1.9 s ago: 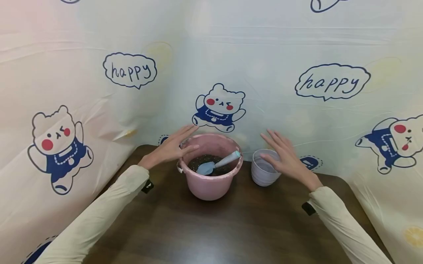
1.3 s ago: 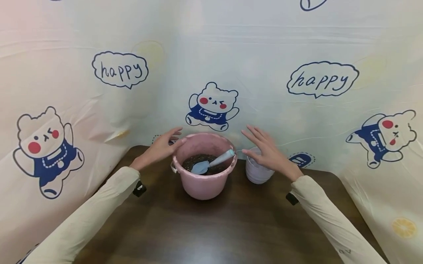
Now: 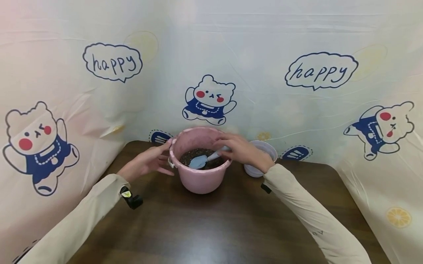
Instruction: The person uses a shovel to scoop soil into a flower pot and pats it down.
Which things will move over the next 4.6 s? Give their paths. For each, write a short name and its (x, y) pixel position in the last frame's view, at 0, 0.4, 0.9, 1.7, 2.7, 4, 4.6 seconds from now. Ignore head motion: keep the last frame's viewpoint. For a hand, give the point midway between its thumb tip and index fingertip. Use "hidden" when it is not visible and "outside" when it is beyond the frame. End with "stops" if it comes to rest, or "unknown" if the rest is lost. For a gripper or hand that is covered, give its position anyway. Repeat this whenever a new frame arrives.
small light blue shovel: (208, 159) (207, 159) (211, 152) (218, 150) (226, 149) (216, 153) (216, 149)
left hand: (167, 143) (172, 150) (174, 140) (178, 140) (179, 138) stops
right hand: (208, 151) (210, 155) (214, 149) (218, 146) (221, 139) (212, 147) (218, 148)

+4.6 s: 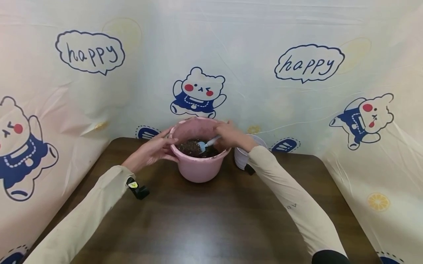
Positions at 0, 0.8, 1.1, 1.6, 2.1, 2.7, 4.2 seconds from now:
small light blue shovel: (206, 144) (216, 134) (221, 131) (230, 129) (246, 125) (265, 133) (272, 134)
right hand: (208, 144) (218, 134) (222, 131) (233, 129) (250, 126) (269, 134) (277, 132)

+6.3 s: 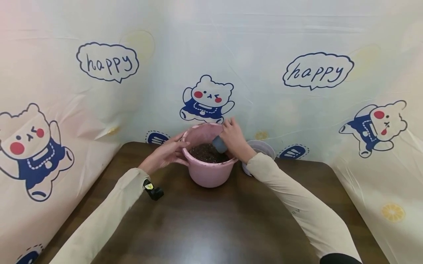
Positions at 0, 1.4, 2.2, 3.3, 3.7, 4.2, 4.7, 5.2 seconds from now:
small light blue shovel: (223, 142) (213, 151) (211, 153) (220, 143) (225, 140) (237, 136) (252, 136) (268, 137)
right hand: (221, 136) (214, 147) (213, 150) (221, 142) (227, 140) (239, 136) (255, 137) (271, 138)

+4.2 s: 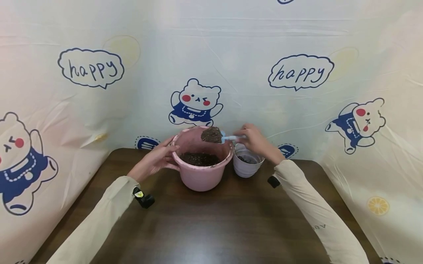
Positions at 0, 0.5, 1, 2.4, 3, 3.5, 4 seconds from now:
small light blue shovel: (227, 138) (241, 138) (257, 138) (273, 141) (269, 136) (247, 128) (230, 144)
right hand: (229, 138) (244, 139) (259, 139) (278, 139) (275, 135) (253, 129) (231, 138)

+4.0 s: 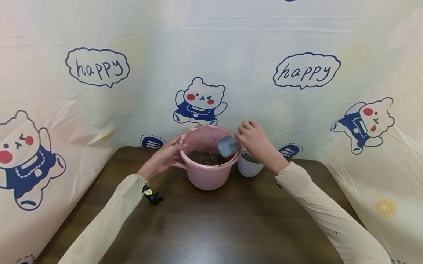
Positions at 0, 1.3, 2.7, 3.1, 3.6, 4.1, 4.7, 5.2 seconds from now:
small light blue shovel: (233, 143) (224, 156) (214, 156) (212, 158) (211, 158) (211, 152) (220, 141) (228, 136)
right hand: (235, 137) (217, 147) (215, 152) (212, 157) (209, 155) (210, 149) (219, 141) (231, 136)

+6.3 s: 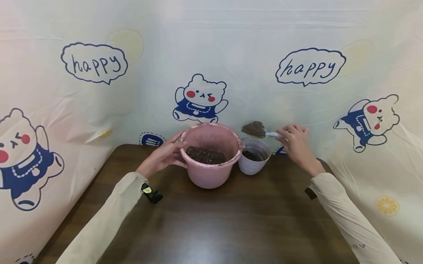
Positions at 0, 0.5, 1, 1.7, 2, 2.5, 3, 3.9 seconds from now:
small light blue shovel: (269, 134) (276, 136) (277, 133) (279, 127) (267, 124) (240, 130) (224, 135) (212, 148)
right hand: (270, 135) (279, 134) (284, 131) (285, 126) (272, 125) (244, 128) (224, 129) (211, 144)

